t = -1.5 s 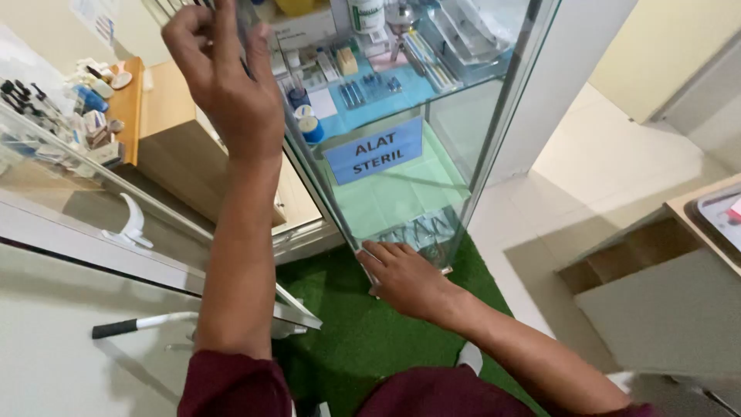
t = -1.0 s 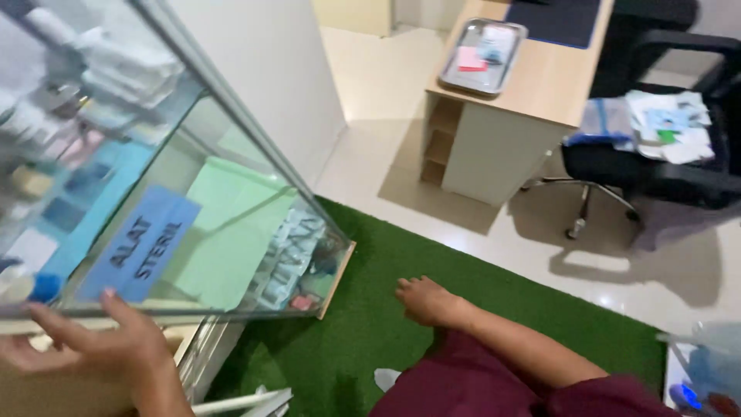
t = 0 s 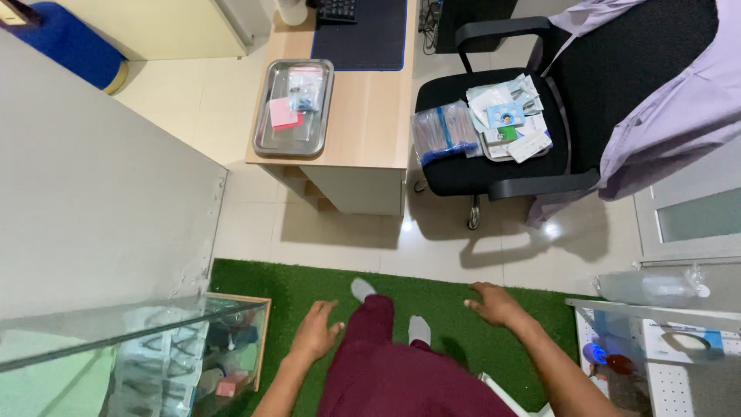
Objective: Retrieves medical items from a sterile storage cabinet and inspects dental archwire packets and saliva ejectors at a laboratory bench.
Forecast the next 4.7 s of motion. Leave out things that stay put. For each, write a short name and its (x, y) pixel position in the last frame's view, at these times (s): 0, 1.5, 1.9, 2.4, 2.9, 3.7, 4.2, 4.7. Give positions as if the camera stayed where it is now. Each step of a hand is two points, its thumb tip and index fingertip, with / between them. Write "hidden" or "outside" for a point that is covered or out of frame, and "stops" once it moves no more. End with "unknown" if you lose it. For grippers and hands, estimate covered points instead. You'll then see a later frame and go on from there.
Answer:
clear bag of blue-tipped saliva ejectors: (445, 131) (440, 137) (445, 121) (434, 46) (349, 38) (309, 34) (321, 45) (322, 30)
left hand: (340, 327)/(333, 301) (417, 157)/(415, 152) (424, 160)/(419, 140) (426, 117)/(424, 119) (337, 67)/(351, 57) (253, 48)/(321, 30) (285, 46)/(335, 43) (280, 34)/(331, 20)
right hand: (467, 304)/(473, 286) (436, 174)/(463, 155) (448, 176)/(455, 164) (442, 67)/(440, 37) (404, 71)/(413, 67) (385, 120)/(381, 110) (386, 128)/(377, 110) (398, 132)/(389, 110)

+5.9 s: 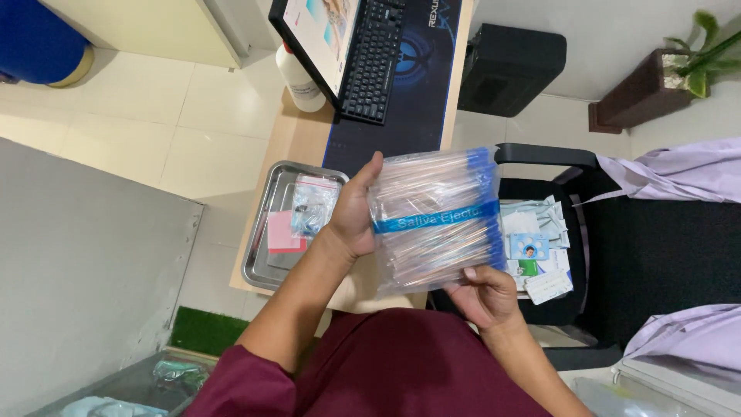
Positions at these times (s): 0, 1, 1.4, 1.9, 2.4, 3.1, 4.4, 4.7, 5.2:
clear bag of blue-tipped saliva ejectors: (435, 220) (433, 222) (428, 227) (424, 227) (413, 255) (384, 232) (371, 227) stops
clear bag of blue-tipped saliva ejectors: hidden hidden hidden hidden (472, 237) (472, 237) (472, 237) (463, 239) (506, 226)
left hand: (379, 154)/(428, 167) (381, 169)/(421, 179) (376, 174)/(409, 187) (371, 173)/(407, 184) (367, 239)/(392, 241) (392, 268)/(390, 264) (429, 249)/(410, 210) (429, 249)/(410, 211) (443, 240)/(418, 205)
right hand: (470, 272)/(454, 232) (508, 196)/(468, 197) (499, 197)/(461, 202) (495, 198)/(459, 207) (431, 234)/(431, 217) (425, 205)/(422, 194) (462, 241)/(463, 207) (454, 240)/(456, 236) (516, 239)/(518, 236)

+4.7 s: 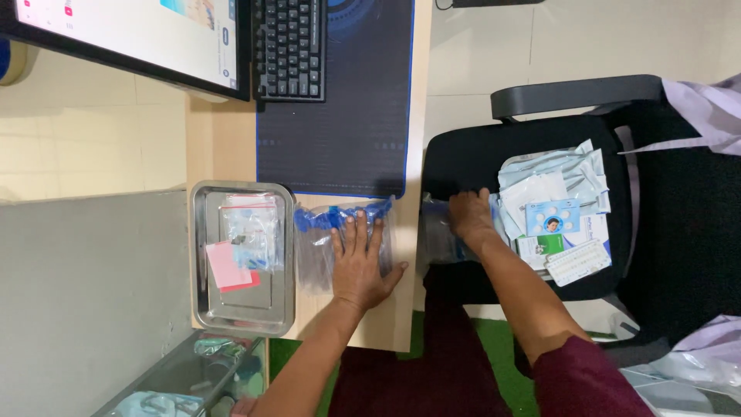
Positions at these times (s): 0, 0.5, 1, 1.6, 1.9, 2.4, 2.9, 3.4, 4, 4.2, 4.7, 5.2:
clear bag of blue-tipped saliva ejectors: (456, 228) (479, 291) (378, 416) (352, 392) (356, 384) (357, 357) (358, 316) (354, 271) (353, 244) stops
left hand: (404, 265)/(375, 219) (413, 267)/(379, 218) (352, 342)/(356, 278) (259, 308)/(336, 275) (246, 320)/(339, 277) (235, 324)/(341, 274) (331, 328)/(341, 288) (325, 300)/(320, 279) (383, 262)/(364, 216) (385, 265)/(362, 215) (378, 254)/(350, 207) (376, 261)/(344, 216)
right hand: (451, 216)/(455, 208) (506, 275)/(513, 260) (493, 323)/(460, 256) (508, 319)/(421, 256) (524, 320)/(417, 264) (509, 306)/(409, 257) (419, 326)/(391, 302) (385, 281)/(383, 255) (371, 282)/(374, 241) (400, 298)/(393, 260) (532, 253)/(547, 243) (525, 202)/(578, 172)

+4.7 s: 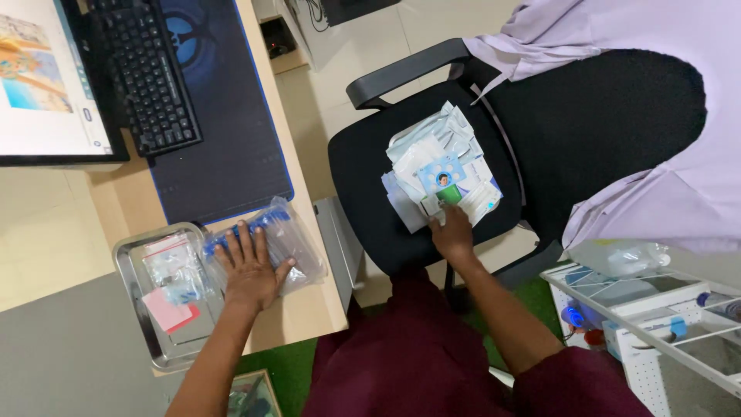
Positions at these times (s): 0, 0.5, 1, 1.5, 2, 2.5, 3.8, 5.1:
clear bag of blue-tipped saliva ejectors: (264, 251) (264, 251) (264, 251) (264, 251) (264, 251) (264, 251) (264, 263) (226, 223)
steel tray with small bags and pink paper: (171, 295) (171, 295) (171, 295) (171, 295) (171, 295) (171, 295) (189, 295) (145, 248)
left hand: (293, 259)/(256, 227) (292, 266)/(254, 237) (300, 264)/(264, 234) (301, 261)/(268, 230) (287, 266)/(259, 237) (192, 270)/(142, 259) (133, 301)/(132, 295) (88, 254)/(75, 248)
right hand: (431, 218)/(441, 206) (417, 178)/(447, 140) (424, 183)/(449, 155) (433, 184)/(457, 147) (389, 224)/(405, 201) (305, 255)/(324, 230) (274, 269)/(294, 255) (250, 234)/(250, 208)

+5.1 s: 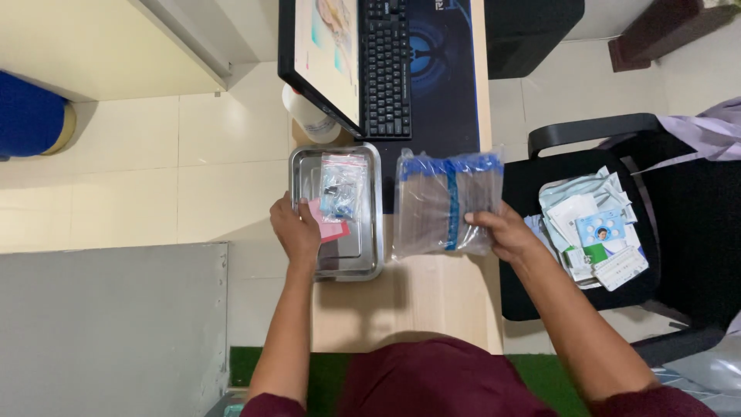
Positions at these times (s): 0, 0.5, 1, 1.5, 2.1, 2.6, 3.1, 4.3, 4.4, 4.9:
clear bag of blue-tipped saliva ejectors: (447, 204) (442, 173) stops
stack of white archwire packets: (573, 217) (573, 217) (573, 217) (559, 206) (554, 220) (591, 198) (590, 216) (491, 305) (487, 295) (477, 284)
white archwire packet with QR code: hidden hidden hidden hidden hidden hidden (614, 211) (499, 309) (496, 300) (487, 291)
left hand: (303, 202)/(288, 194) (424, 186)/(414, 161) (464, 184)/(450, 150) (456, 186)/(439, 154) (480, 186)/(470, 157) (593, 201)/(577, 170) (605, 209)/(589, 191) (488, 317)/(510, 303) (485, 308)/(507, 291) (456, 286)/(501, 280)
right hand: (470, 218)/(463, 197) (453, 183)/(450, 166) (549, 187)/(552, 184) (570, 209)/(589, 180) (576, 210)/(576, 201) (619, 194)/(622, 189) (627, 199)/(640, 163) (501, 300)/(516, 266) (511, 294)/(530, 259) (513, 294)/(525, 290)

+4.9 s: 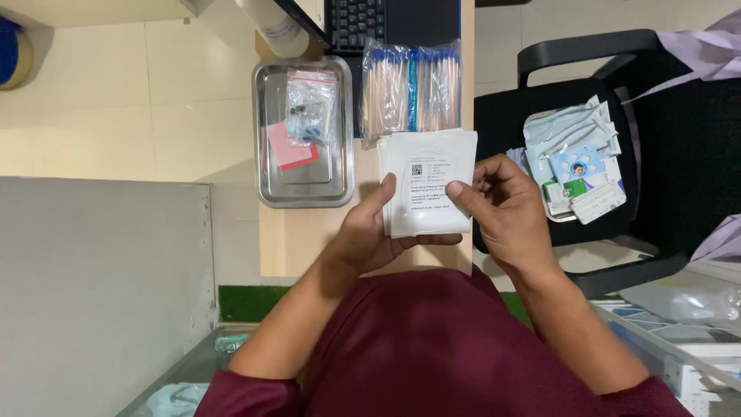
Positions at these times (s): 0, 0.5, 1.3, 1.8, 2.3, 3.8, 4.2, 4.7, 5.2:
stack of white archwire packets: (425, 185) (418, 189) (377, 185) (374, 185) (377, 191) (340, 173) (360, 173) (384, 183) (364, 176)
white archwire packet with QR code: (428, 183) (428, 185) (443, 177) (454, 166) (455, 159) (429, 169) (436, 180) hidden hidden
white NiTi archwire packet: hidden hidden (381, 185) (381, 185) (382, 191) (348, 172) (366, 172) (394, 180) (448, 155)
left hand: (395, 175)/(445, 173) (381, 174)/(438, 172) (360, 175)/(405, 169) (355, 178)/(397, 170) (362, 182)/(404, 173) (330, 185)/(354, 163) (348, 186)/(369, 162) (368, 185)/(396, 165) (352, 178)/(380, 165)
right hand: (454, 184)/(467, 182) (463, 179)/(465, 185) (479, 174)/(479, 156) (498, 163)/(506, 135) (498, 159)/(512, 132) (446, 168)/(452, 159) (439, 181)/(452, 159) (429, 181)/(434, 162) (479, 157)/(485, 130)

